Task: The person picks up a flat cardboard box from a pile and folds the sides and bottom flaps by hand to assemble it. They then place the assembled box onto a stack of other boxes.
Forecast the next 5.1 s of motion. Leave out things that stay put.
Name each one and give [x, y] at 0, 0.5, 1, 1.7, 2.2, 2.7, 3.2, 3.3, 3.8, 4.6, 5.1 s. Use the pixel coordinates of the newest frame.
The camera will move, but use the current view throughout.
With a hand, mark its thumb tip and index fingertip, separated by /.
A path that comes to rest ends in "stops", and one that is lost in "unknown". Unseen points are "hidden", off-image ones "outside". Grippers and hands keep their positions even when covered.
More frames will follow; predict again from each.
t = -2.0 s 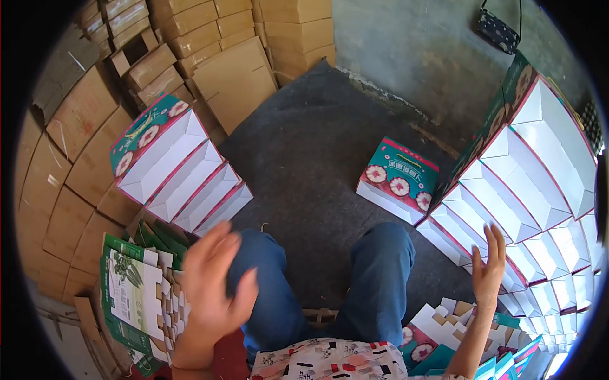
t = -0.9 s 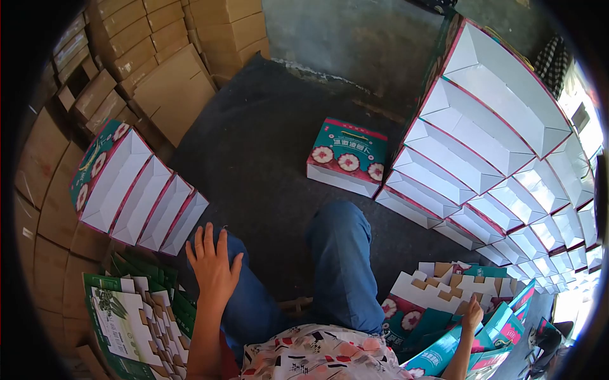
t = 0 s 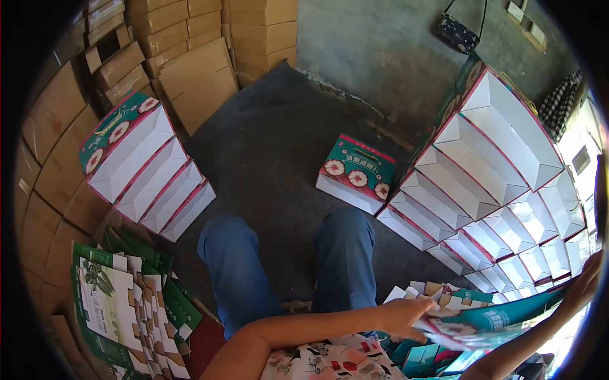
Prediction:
teal and pink cardboard gift box: [490, 321] [490, 204] [285, 128] [243, 163] [252, 210] [284, 211] [278, 225] [282, 220] [280, 189] [294, 204] [293, 200]
left hand: [425, 330]/[437, 299] [359, 187]/[354, 173] [169, 118]/[164, 103] [176, 137]/[169, 112] [244, 174]/[237, 188] [245, 212]/[245, 216] [270, 210]/[263, 210] [274, 204]/[267, 203] [234, 179]/[201, 167] [268, 225]/[265, 200] [278, 227]/[271, 202]

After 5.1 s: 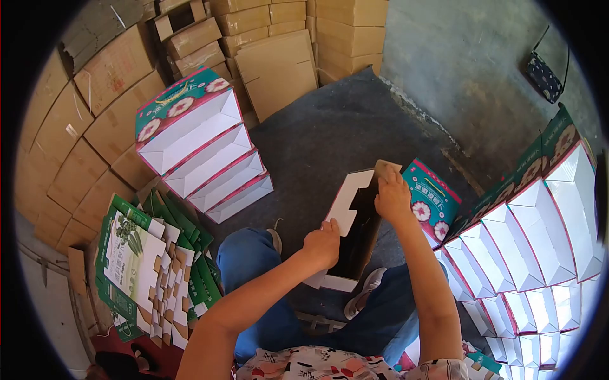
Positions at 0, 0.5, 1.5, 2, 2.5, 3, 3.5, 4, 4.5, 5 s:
teal and pink cardboard gift box: [352, 226] [351, 229] [363, 233] [361, 235] [345, 236] [329, 219] [331, 219] [332, 230] [334, 207] [350, 257]
left hand: [329, 250]/[329, 222] [333, 248]/[333, 219] [345, 275]/[334, 241] [355, 286]/[353, 264] [335, 279]/[336, 266] [319, 245]/[304, 224] [322, 253]/[312, 233] [258, 230]/[276, 237] [255, 229]/[275, 225] [267, 255]/[281, 251]
right hand: [381, 195]/[382, 181] [373, 208]/[374, 197] [367, 240]/[374, 223] [368, 212]/[373, 204] [379, 218]/[397, 222] [364, 224]/[370, 201] [357, 243]/[356, 222] [395, 189]/[391, 201] [409, 211]/[397, 212] [400, 207]/[389, 219]

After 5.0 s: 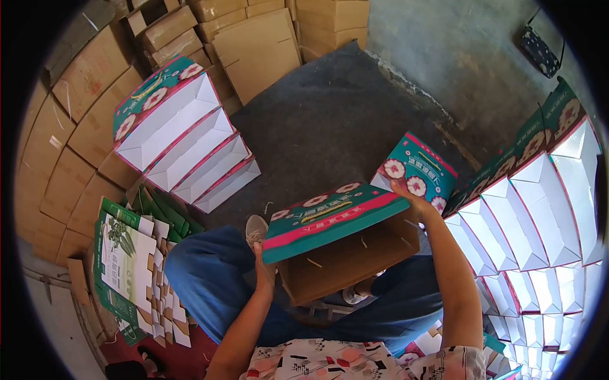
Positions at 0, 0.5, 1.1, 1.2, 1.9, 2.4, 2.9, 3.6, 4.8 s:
teal and pink cardboard gift box: [343, 239] [335, 244] [326, 243] [325, 243] [326, 240] [330, 236] [333, 240] stops
left hand: [255, 243]/[270, 237] [252, 241]/[266, 237] [253, 243]/[266, 235] [256, 242]/[269, 237] [291, 244]/[267, 238] [285, 243]/[267, 233] [292, 256]/[280, 242] [295, 263]/[289, 249] [300, 261]/[290, 250]
right hand: [393, 184]/[383, 197] [378, 190]/[378, 192] [347, 201]/[361, 188] [344, 201]/[360, 190] [350, 192]/[376, 170] [362, 194]/[374, 181] [368, 215]/[369, 198] [362, 213]/[352, 197] [372, 222]/[378, 223]

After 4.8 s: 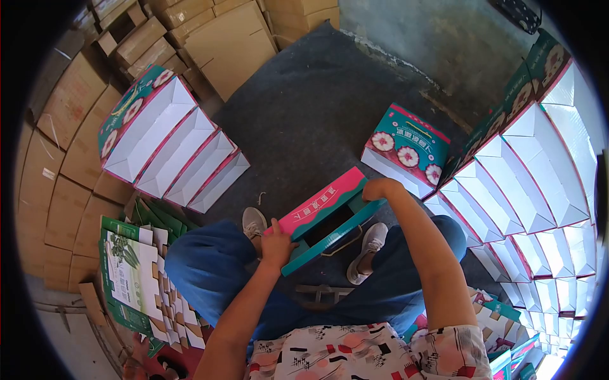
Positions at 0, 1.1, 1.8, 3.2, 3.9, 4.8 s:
teal and pink cardboard gift box: [328, 218] [331, 192] [406, 127] [417, 133] stops
teal and pink cardboard gift box: hidden hidden hidden [483, 362] [480, 369] [478, 375]
left hand: [296, 247]/[284, 237] [297, 232]/[292, 227] [373, 149]/[363, 139] [262, 218]/[259, 193] [247, 212]/[234, 213] [259, 207]/[245, 207]
right hand: [364, 197]/[370, 198] [378, 161]/[383, 158] [401, 154]/[408, 127] [462, 293]/[470, 284] [492, 361]/[504, 363] [466, 356]/[488, 351]

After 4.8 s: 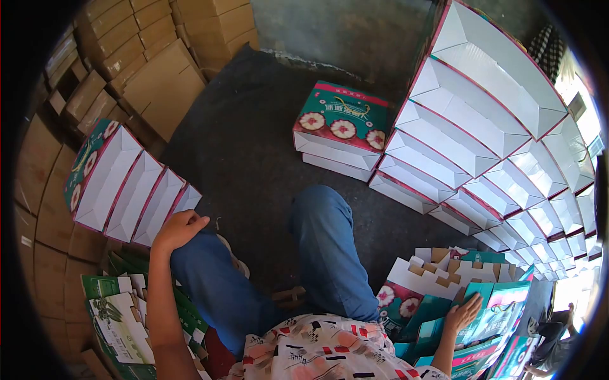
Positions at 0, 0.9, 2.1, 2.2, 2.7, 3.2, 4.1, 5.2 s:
teal and pink cardboard gift box: [481, 321] [489, 301] [146, 35] [144, 54] [185, 194] [235, 214] [266, 200] [270, 199]
left hand: [207, 219]/[198, 224] [213, 219]/[202, 222] [138, 178]/[150, 179] [131, 194]/[148, 187] [129, 205]/[141, 193] [219, 203]/[223, 196] [253, 210]/[248, 181] [278, 241]/[255, 220]
right hand: [461, 309]/[480, 296] [510, 293]/[514, 291] [401, 16]/[392, 6] [357, 22]/[349, 13] [291, 215]/[285, 222] [257, 229]/[260, 198] [282, 163]/[289, 161] [275, 203]/[278, 182]

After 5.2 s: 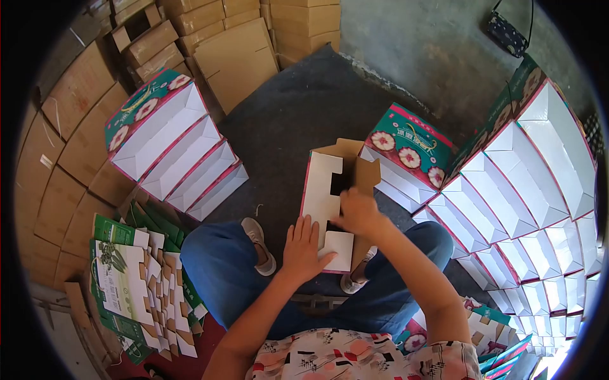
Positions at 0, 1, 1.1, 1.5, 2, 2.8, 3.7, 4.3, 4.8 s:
teal and pink cardboard gift box: [338, 207] [326, 205] [326, 203] [314, 203] [319, 205] [315, 204] [304, 186] [325, 214] [326, 216]
left hand: [333, 250]/[316, 223] [312, 257]/[316, 241] [304, 249]/[307, 235] [305, 228]/[287, 208] [315, 241]/[300, 218] [277, 221]/[262, 215] [230, 220]/[249, 211] [269, 232]/[268, 227] [295, 221]/[289, 226]
right hand: [340, 212]/[349, 193] [360, 188]/[375, 191] [362, 186]/[376, 194] [353, 195]/[352, 165] [347, 221]/[340, 195] [360, 173]/[365, 166] [388, 157]/[372, 166] [378, 188]/[372, 189] [376, 205]/[375, 201]

